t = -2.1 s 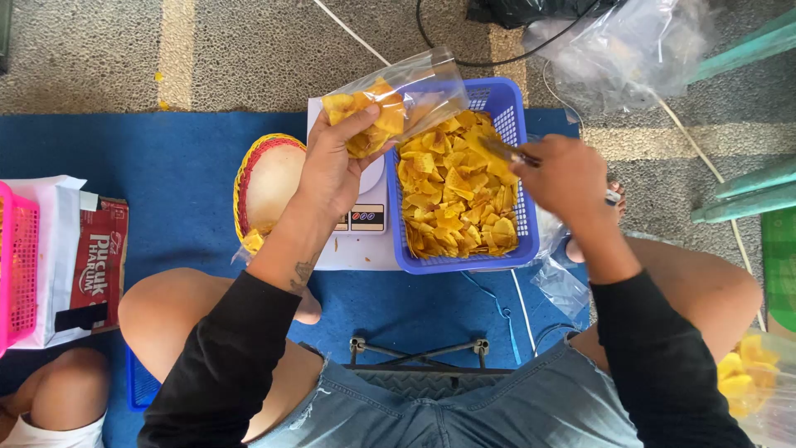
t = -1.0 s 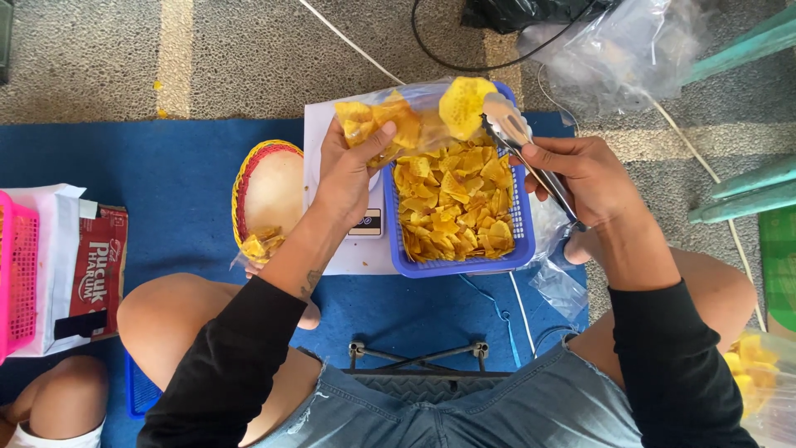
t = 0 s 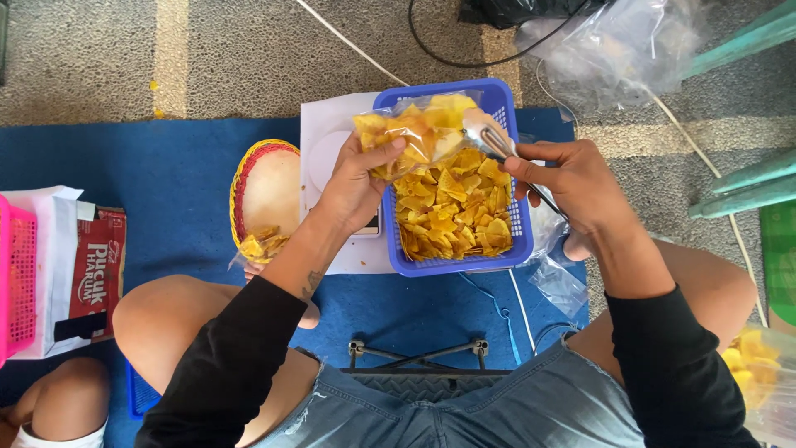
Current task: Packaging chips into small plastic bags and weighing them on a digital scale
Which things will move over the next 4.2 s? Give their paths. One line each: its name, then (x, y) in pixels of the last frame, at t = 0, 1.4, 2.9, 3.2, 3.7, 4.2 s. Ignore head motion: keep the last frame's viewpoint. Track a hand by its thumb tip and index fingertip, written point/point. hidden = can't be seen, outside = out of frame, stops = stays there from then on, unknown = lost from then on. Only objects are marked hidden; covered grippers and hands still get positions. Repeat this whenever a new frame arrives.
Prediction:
small clear plastic bag of chips: (414, 129) (423, 154) (392, 114) (390, 112) (418, 143) (430, 163)
metal tongs: (515, 164) (500, 163) (529, 196) (524, 178) (540, 163) (514, 178)
left hand: (405, 142)/(391, 123) (436, 170)/(425, 141) (387, 127)/(372, 108) (383, 127)/(366, 109) (404, 161)/(391, 135) (422, 179)/(413, 144)
right hand: (507, 165)/(509, 147) (507, 180)/(504, 159) (490, 201)/(492, 182) (501, 184)/(503, 169) (544, 178)/(538, 166) (526, 194)/(517, 176)

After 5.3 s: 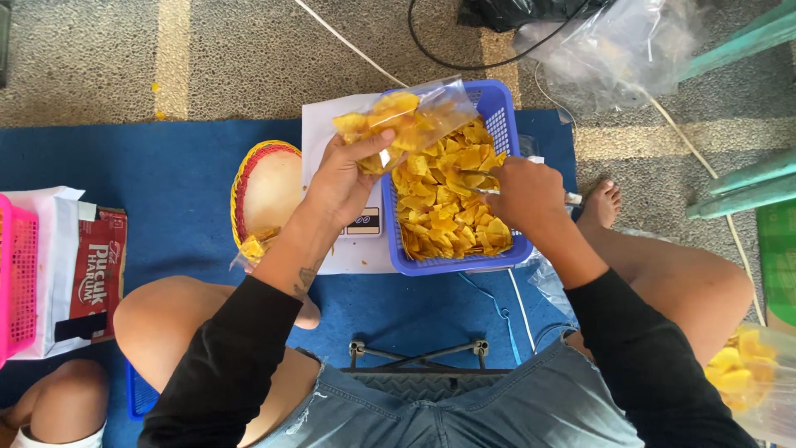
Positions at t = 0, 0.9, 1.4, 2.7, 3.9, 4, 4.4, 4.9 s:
small clear plastic bag of chips: (404, 122) (402, 124) (415, 141) (428, 155) (313, 171) (322, 169) (335, 159) (335, 159)
metal tongs: (522, 193) (519, 174) (541, 158) (503, 173) (520, 168) (520, 167) (516, 172) (523, 176)
left hand: (397, 130)/(385, 111) (396, 132)/(383, 112) (405, 156)/(398, 128) (429, 171)/(419, 141) (315, 175)/(308, 160) (329, 173)/(314, 157) (336, 157)/(296, 141) (339, 180)/(290, 147)
right hand: (488, 199)/(494, 179) (500, 178)/(499, 165) (549, 174)/(539, 161) (512, 187)/(508, 162) (532, 184)/(526, 167) (529, 184)/(526, 168) (526, 189)/(526, 170) (533, 191)/(531, 174)

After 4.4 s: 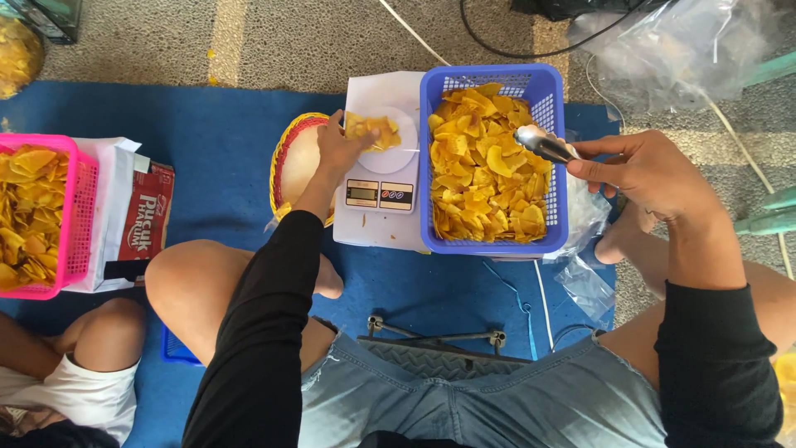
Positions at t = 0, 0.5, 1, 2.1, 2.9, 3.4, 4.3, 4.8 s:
small clear plastic bag of chips: (376, 132) (376, 132) (376, 132) (376, 132) (376, 132) (376, 132) (375, 119) (374, 114)
metal tongs: (561, 153) (568, 157) (570, 162) (558, 173) (534, 198) (532, 192) stops
left hand: (378, 129)/(339, 111) (378, 152)/(334, 115) (385, 197)/(368, 125) (395, 186)/(390, 156) (394, 178)/(387, 144) (393, 176)/(387, 145) (361, 128)/(363, 116) (360, 117)/(359, 110)
right hand: (570, 170)/(571, 152) (577, 173)/(576, 156) (578, 178)/(578, 163) (552, 185)/(571, 166) (523, 215)/(545, 196) (524, 216)/(548, 198) (536, 213)/(553, 194) (533, 213)/(551, 195)

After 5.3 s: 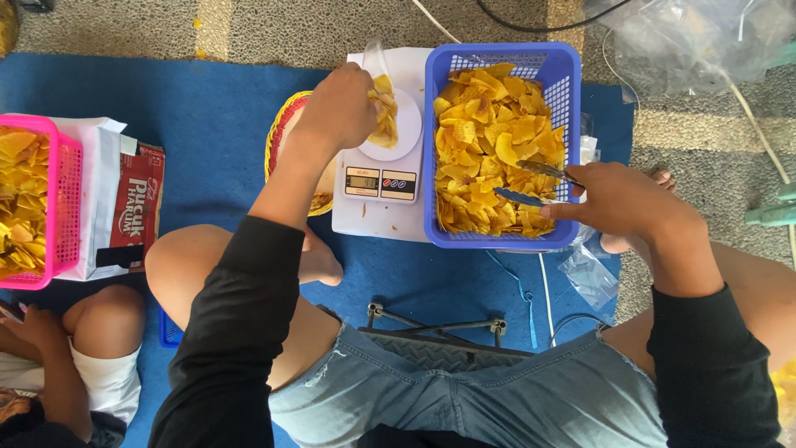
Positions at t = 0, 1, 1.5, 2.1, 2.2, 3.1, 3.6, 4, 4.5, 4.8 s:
left hand: (369, 102)/(364, 101) (370, 88)/(360, 85) (367, 86)/(362, 80) (369, 87)/(362, 78) (372, 85)/(362, 79) (369, 88)/(362, 81) (369, 89)/(362, 85) (366, 89)/(360, 92) (366, 91)/(357, 100) (365, 89)/(356, 99)

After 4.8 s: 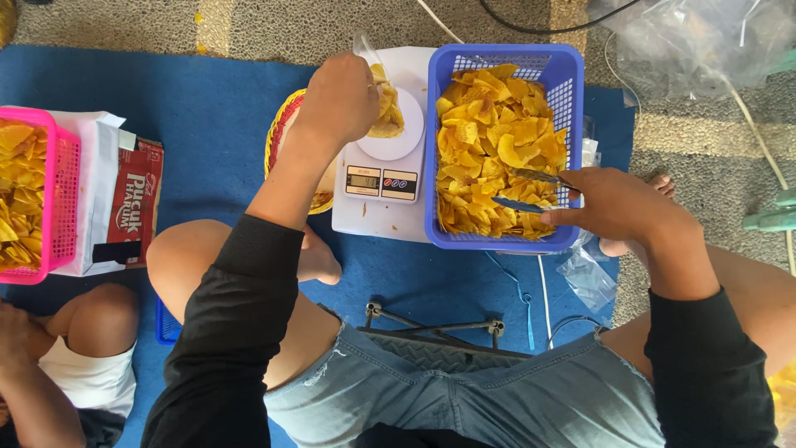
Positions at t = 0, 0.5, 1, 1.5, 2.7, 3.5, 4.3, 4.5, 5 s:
small clear plastic bag of chips: (386, 101) (385, 100) (384, 100) (384, 101) (389, 123) (390, 126) (390, 128) (393, 130) (384, 118)
left hand: (367, 87)/(358, 97) (365, 87)/(359, 98) (368, 86)/(360, 92) (363, 86)/(358, 97) (362, 102)/(362, 105) (364, 115)/(355, 75) (367, 112)/(351, 96) (366, 107)/(359, 102) (356, 98)/(353, 94)

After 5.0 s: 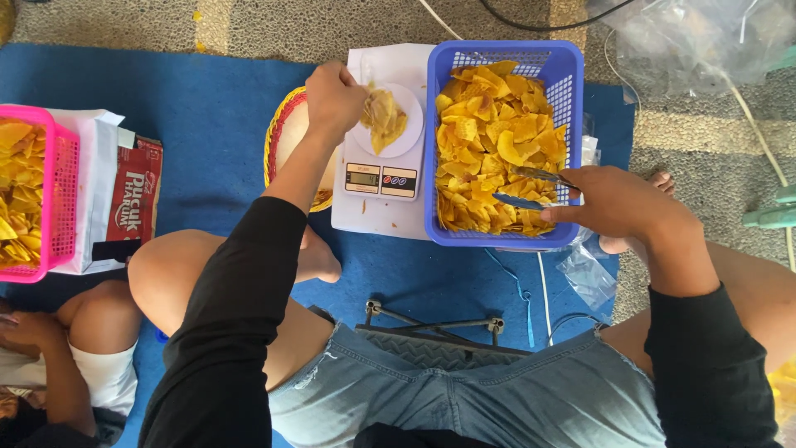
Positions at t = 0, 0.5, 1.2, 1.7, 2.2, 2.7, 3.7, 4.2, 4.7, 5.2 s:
small clear plastic bag of chips: (382, 116) (385, 104) (373, 99) (335, 83) (405, 97) (416, 95) (387, 96) (388, 107) stops
metal tongs: (550, 192) (551, 193) (550, 193) (567, 168) (539, 162) (562, 135) (561, 113) (566, 119) stops
left hand: (354, 95)/(351, 91) (355, 85)/(350, 82) (350, 77)/(337, 72) (348, 86)/(326, 67) (387, 85)/(405, 68) (398, 92)/(413, 71) (373, 77)/(374, 65) (372, 125)/(375, 109) (372, 164)/(367, 134) (370, 168)/(363, 134)
right hand: (544, 215)/(561, 186) (546, 217)/(560, 185) (544, 217)/(560, 177) (553, 182)/(565, 152) (514, 173)/(510, 145) (532, 140)/(542, 110) (543, 129)/(560, 97) (552, 133)/(567, 103) stops

